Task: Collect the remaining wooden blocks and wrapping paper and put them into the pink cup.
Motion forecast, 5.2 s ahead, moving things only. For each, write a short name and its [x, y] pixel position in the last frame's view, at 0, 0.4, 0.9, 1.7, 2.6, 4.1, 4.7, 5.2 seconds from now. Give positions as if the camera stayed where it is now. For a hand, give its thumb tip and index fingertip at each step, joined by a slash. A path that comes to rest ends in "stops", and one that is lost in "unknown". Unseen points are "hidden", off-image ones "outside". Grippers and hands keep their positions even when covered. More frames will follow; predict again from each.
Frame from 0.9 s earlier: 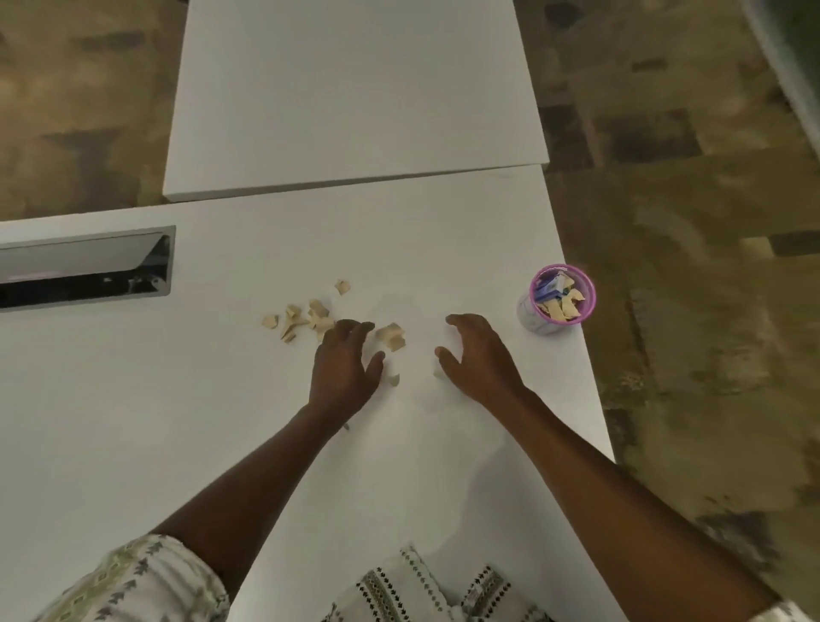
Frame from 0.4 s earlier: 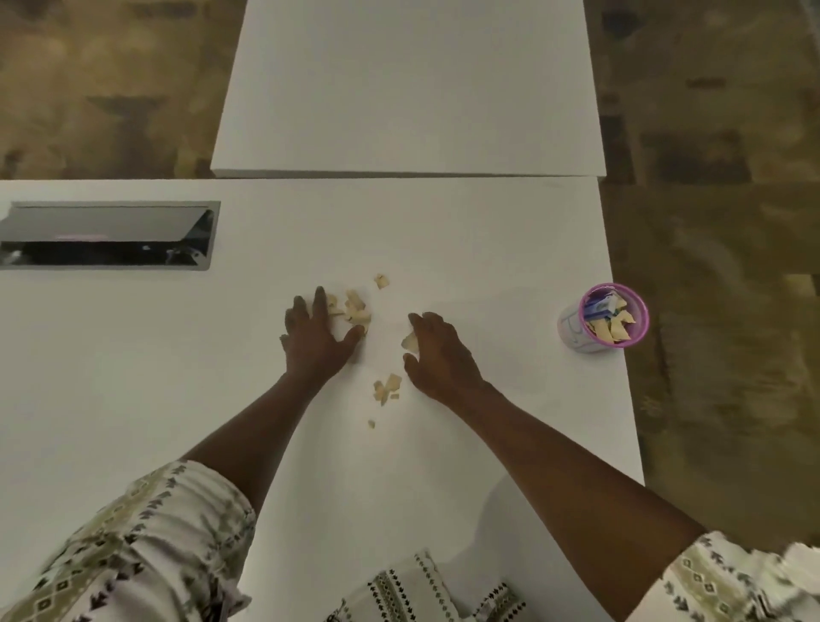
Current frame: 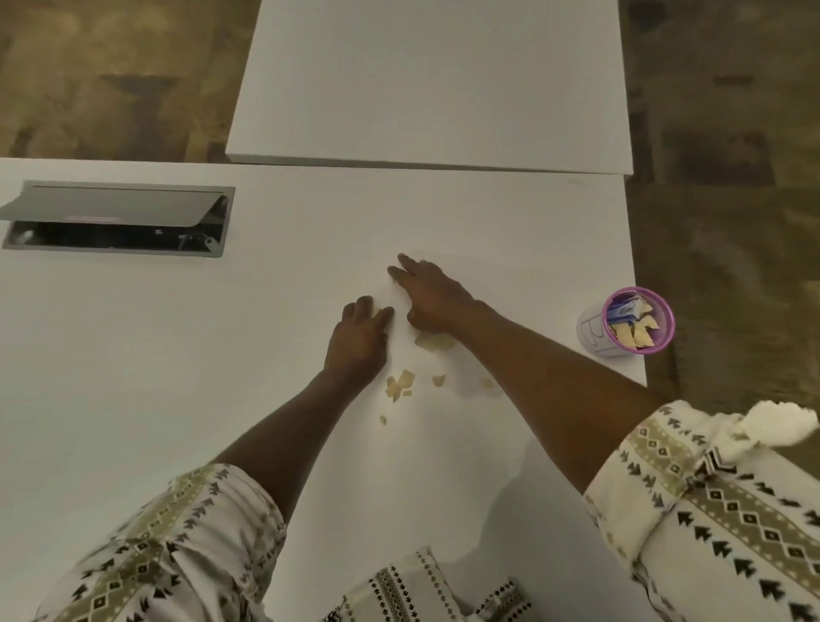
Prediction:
bunch of small tan wooden pieces: hidden hidden hidden [570, 323] [648, 314] hidden hidden hidden
few flat tan wooden pieces: [434, 341] [439, 364] [445, 394] [621, 339] [643, 333] hidden hidden hidden
cluster of tan wooden chips: [400, 385] [400, 385] [400, 385] [400, 385] [400, 385] [400, 385] [374, 384] hidden
left hand: [379, 335]/[385, 312] [375, 364]/[383, 349] [383, 389]/[384, 381] [556, 324]/[566, 316] [629, 295]/[639, 280] [401, 425]/[361, 383] [344, 440]/[322, 398] [378, 434]/[365, 398]
right hand: [418, 307]/[395, 265] [429, 344]/[409, 316] [461, 392]/[452, 392] [616, 334]/[621, 322] [630, 337]/[649, 299] [457, 423]/[485, 372] [385, 433]/[375, 393] [431, 393]/[423, 391]

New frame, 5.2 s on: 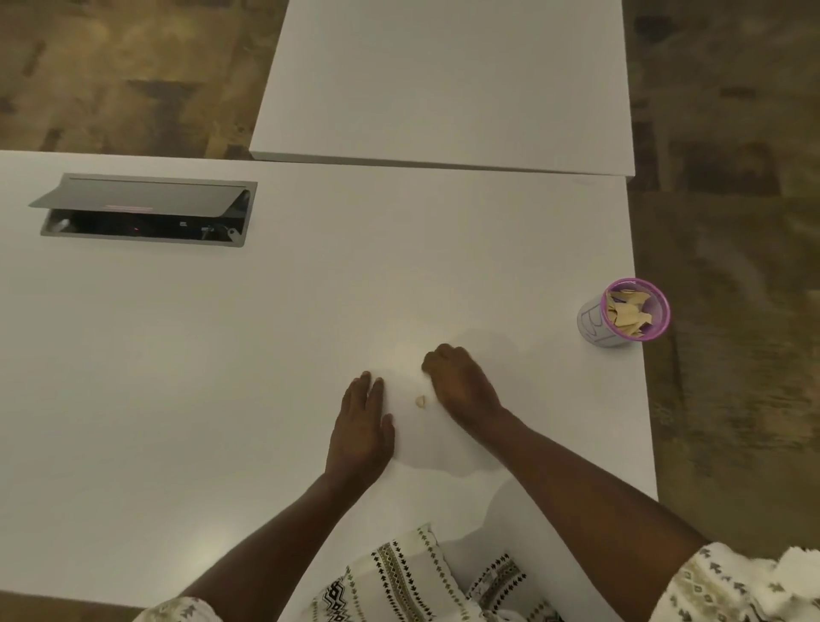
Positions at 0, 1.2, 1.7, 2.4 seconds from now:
cluster of tan wooden chips: hidden [529, 380] [529, 382] [646, 321]
left hand: [387, 413]/[375, 381] [445, 357]/[460, 355] [450, 348]/[454, 349] [592, 306]/[584, 310]
right hand: [438, 377]/[430, 375] [518, 379]/[516, 376] [516, 380]/[515, 379] [634, 314]/[637, 317]

